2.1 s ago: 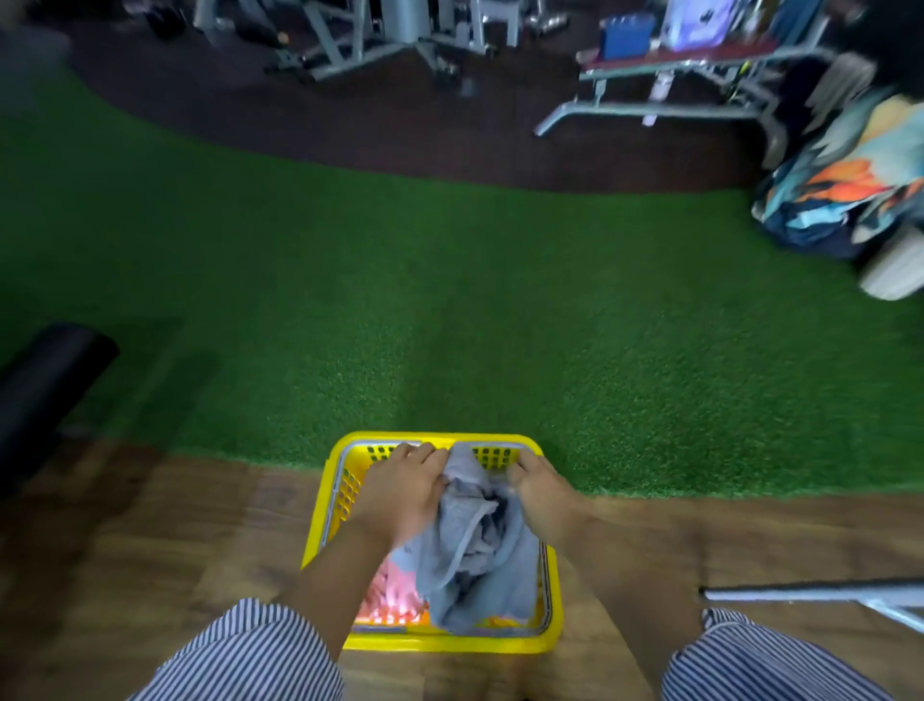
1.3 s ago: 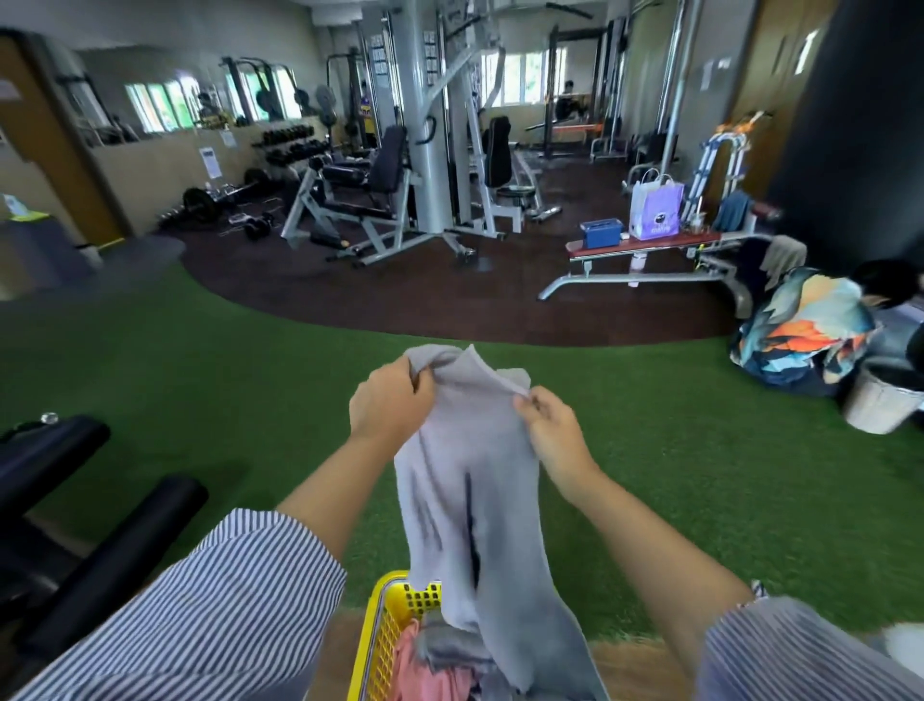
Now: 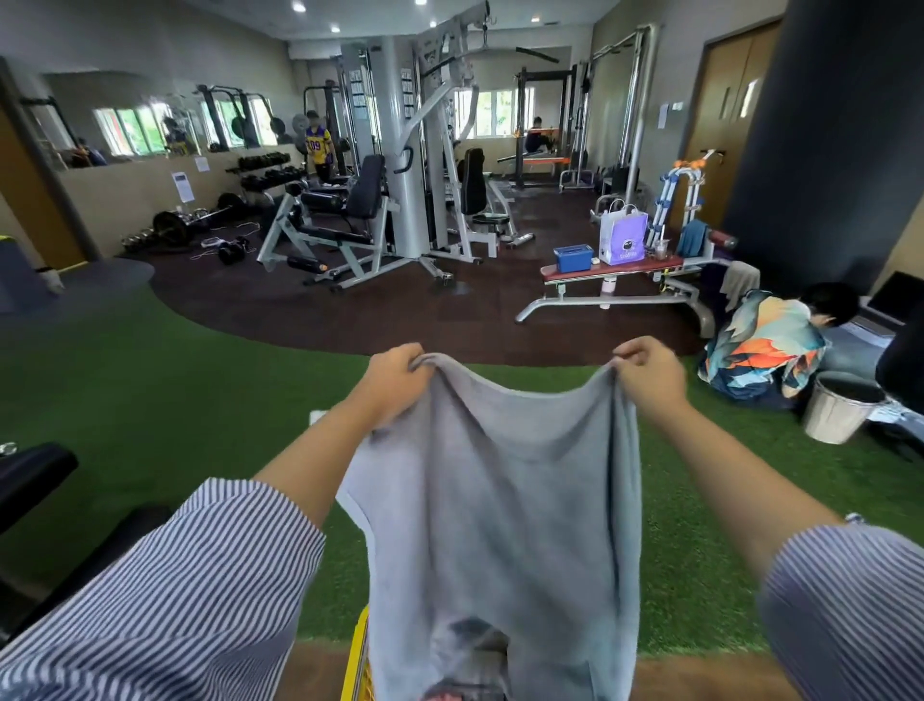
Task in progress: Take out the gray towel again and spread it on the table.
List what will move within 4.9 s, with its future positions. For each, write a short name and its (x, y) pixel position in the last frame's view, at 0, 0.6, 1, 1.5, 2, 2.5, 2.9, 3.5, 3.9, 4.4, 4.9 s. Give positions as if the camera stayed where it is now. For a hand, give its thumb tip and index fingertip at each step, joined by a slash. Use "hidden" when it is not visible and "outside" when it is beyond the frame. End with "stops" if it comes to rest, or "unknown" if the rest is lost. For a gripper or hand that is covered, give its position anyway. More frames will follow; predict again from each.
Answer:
large gray towel: (505, 520) (498, 566) (515, 531) (526, 532) (527, 518) (549, 563) (520, 485) (641, 594) (864, 667) (856, 591) (797, 443)
left hand: (423, 363)/(415, 373) (422, 344)/(422, 344) (459, 370)/(463, 353) (459, 335)/(462, 337) (522, 416)/(515, 361) (529, 415)/(522, 403) (444, 349)/(444, 348) (548, 406)/(549, 417) (808, 462)/(815, 486) (768, 418)/(772, 433) (747, 335)/(749, 345)
right hand: (620, 353)/(620, 356) (440, 460)/(472, 437) (516, 375)/(517, 376) (492, 393)/(511, 376) (518, 360)/(518, 354) (533, 413)/(545, 407) (614, 461)/(641, 479) (796, 510)/(810, 536) outside outside outside

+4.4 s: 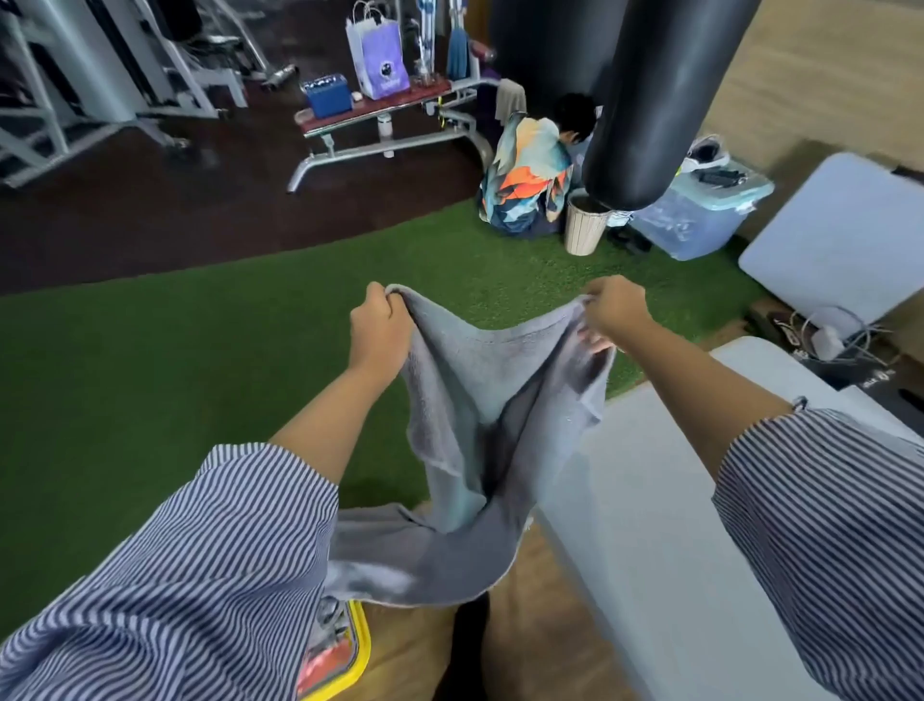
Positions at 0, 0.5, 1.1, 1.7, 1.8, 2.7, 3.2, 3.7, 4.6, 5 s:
large gray towel: (484, 448) (467, 296) (601, 232) (592, 300) (575, 298) (608, 294) (721, 415) (806, 514) outside outside
left hand: (386, 293)/(394, 311) (400, 179)/(402, 193) (554, 140)/(530, 166) (523, 187)/(505, 212) (514, 191)/(495, 215) (588, 295)/(573, 312) (656, 475)/(620, 495) (801, 681)/(749, 694) outside outside
right hand: (594, 306)/(588, 296) (606, 167)/(598, 168) (822, 94)/(811, 95) (752, 238)/(746, 242) (734, 245)/(730, 244) (798, 267)/(791, 258) (885, 418)/(883, 432) outside outside outside

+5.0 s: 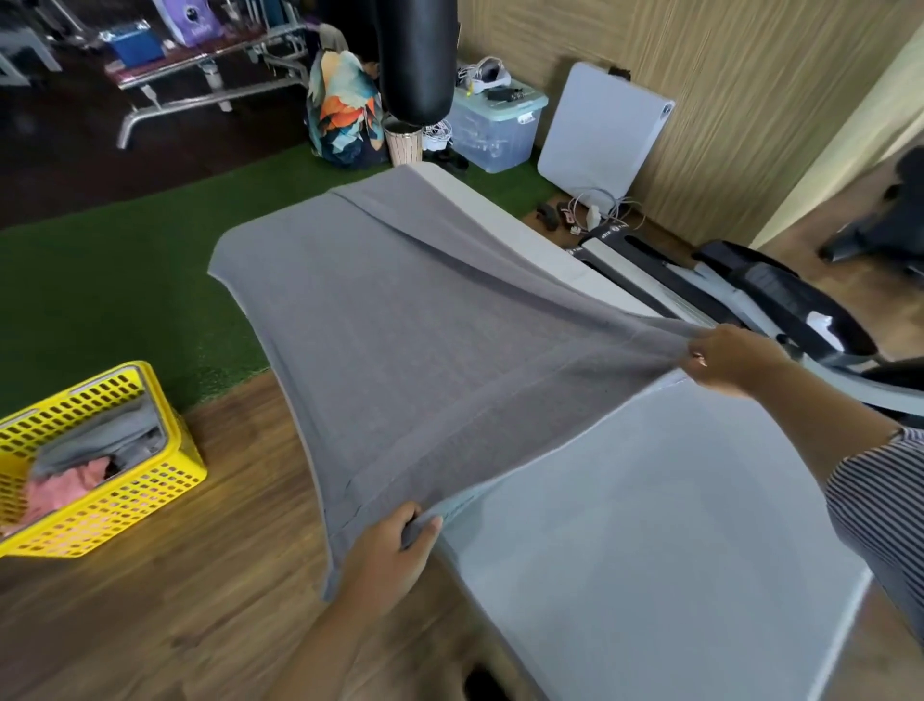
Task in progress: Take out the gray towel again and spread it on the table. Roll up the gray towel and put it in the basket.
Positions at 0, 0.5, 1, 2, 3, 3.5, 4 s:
large gray towel: (426, 340) (445, 347) (480, 394) (503, 422) (504, 349) stops
left hand: (438, 514)/(418, 539) (529, 570)/(504, 601) (682, 667)/outside (682, 666)/(678, 674) outside (203, 427)/(198, 399) (301, 255)/(301, 242)
right hand: (683, 353)/(693, 362) (764, 377)/(770, 386) (845, 426)/(841, 429) (829, 467)/(811, 465) (463, 577)/(459, 554) (377, 409)/(381, 389) (425, 313)/(436, 302)

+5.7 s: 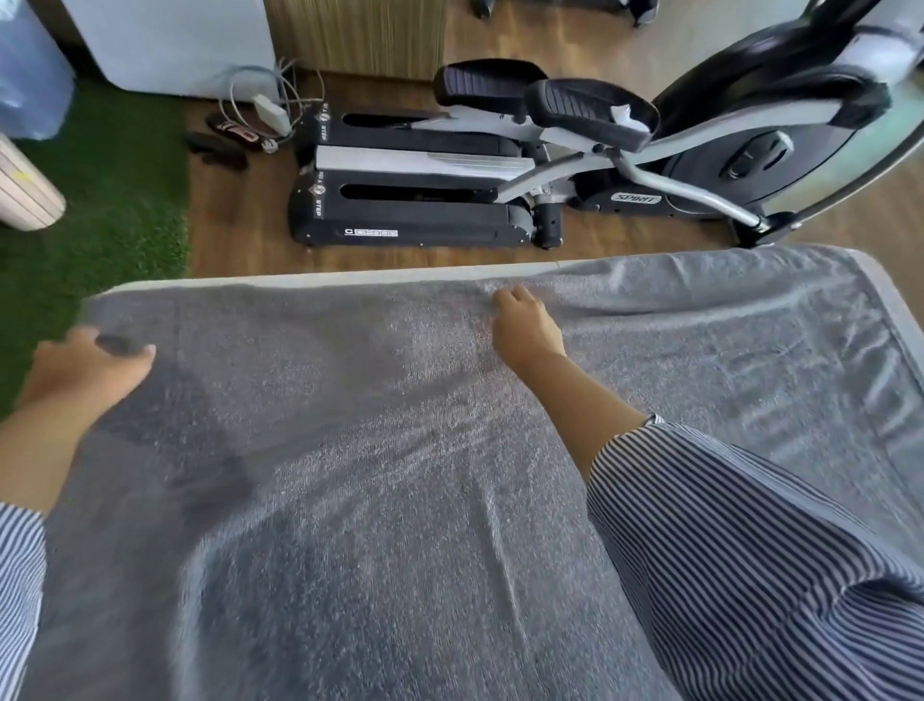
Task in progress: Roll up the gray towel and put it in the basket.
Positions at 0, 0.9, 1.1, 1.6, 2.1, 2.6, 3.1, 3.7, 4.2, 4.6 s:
large gray towel: (448, 463) (455, 431) (458, 417) (520, 430) (520, 430) (520, 430) (651, 384) (576, 415) (562, 462) (559, 501)
left hand: (148, 356)/(99, 355) (231, 277)/(224, 276) (228, 280)/(222, 244) (443, 372)/(430, 344) (809, 603)/(782, 554) outside outside outside outside outside
right hand: (505, 319)/(497, 301) (541, 276)/(532, 267) (542, 276)/(527, 250) (556, 393)/(563, 349) (891, 664)/(896, 614) outside outside outside outside outside

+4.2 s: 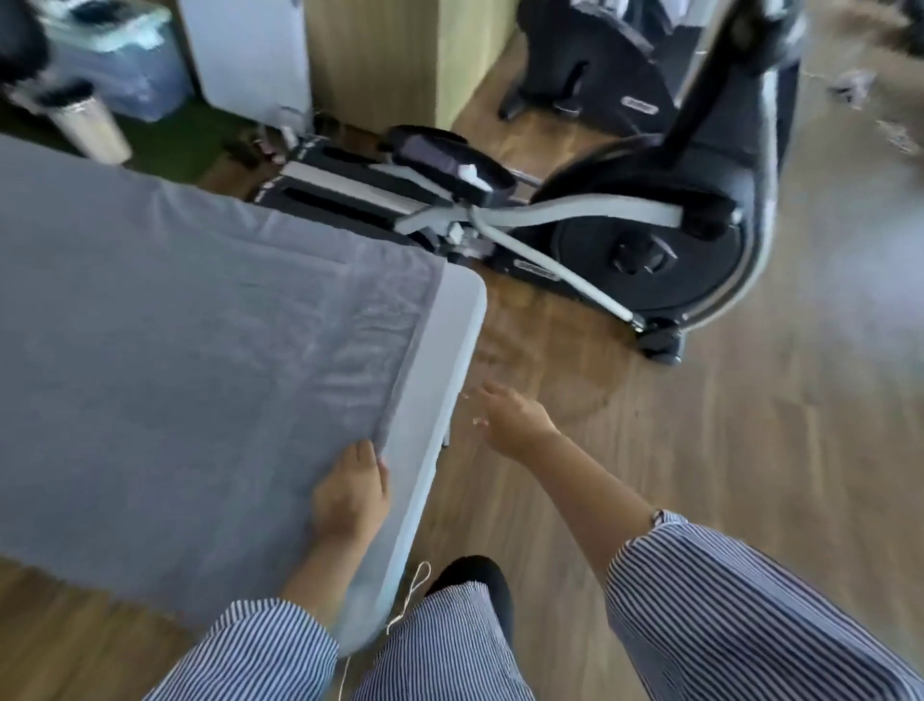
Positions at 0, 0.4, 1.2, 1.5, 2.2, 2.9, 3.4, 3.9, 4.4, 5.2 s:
large gray towel: (180, 369) (141, 387) (147, 369) (139, 362) (165, 373) (154, 363) (147, 362) (152, 361) stops
left hand: (375, 465)/(368, 474) (380, 451)/(365, 456) (363, 552)/(359, 540) (362, 569)/(360, 553) (348, 676)/(336, 648) (322, 618)/(323, 612) (338, 592)/(325, 590) (339, 608)/(333, 586) (331, 620)/(327, 597) (338, 654)/(326, 623)
right hand: (478, 413)/(463, 384) (443, 347)/(415, 331) (463, 273)/(447, 276) (461, 267)/(442, 273) (476, 293)/(470, 291) (463, 273)/(464, 270) (464, 279)/(458, 280) (474, 278)/(465, 285) (465, 276)/(461, 278) (466, 277)/(466, 279)

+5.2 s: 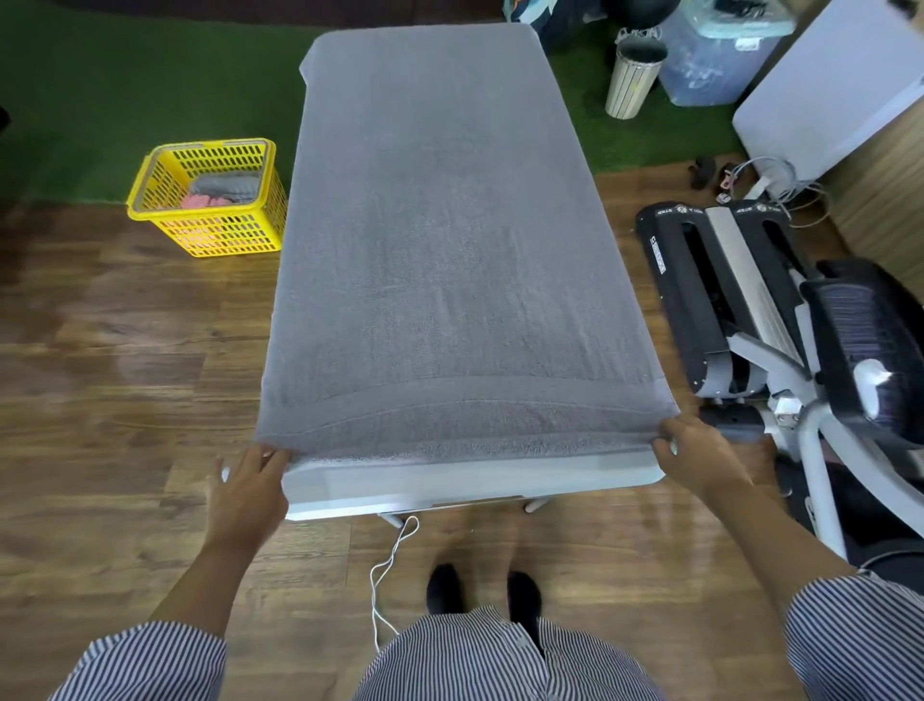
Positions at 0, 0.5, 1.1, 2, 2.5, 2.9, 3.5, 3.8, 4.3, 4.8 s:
left hand: (254, 489)/(276, 469) (304, 469)/(307, 450) (276, 472)/(302, 450) (251, 465)/(270, 441) (278, 470)/(303, 448) (287, 467)/(314, 445) (309, 470)/(317, 469) (295, 469)/(307, 451) (293, 466)/(299, 469) (298, 449)/(297, 457)
right hand: (662, 440)/(662, 442) (656, 449)/(647, 431) (656, 437)/(658, 437) (670, 446)/(655, 431) (666, 447)/(666, 442) (670, 457)/(656, 441) (662, 459)/(661, 468) (653, 447)/(651, 436) (655, 457)/(652, 458) (662, 464)/(648, 447)

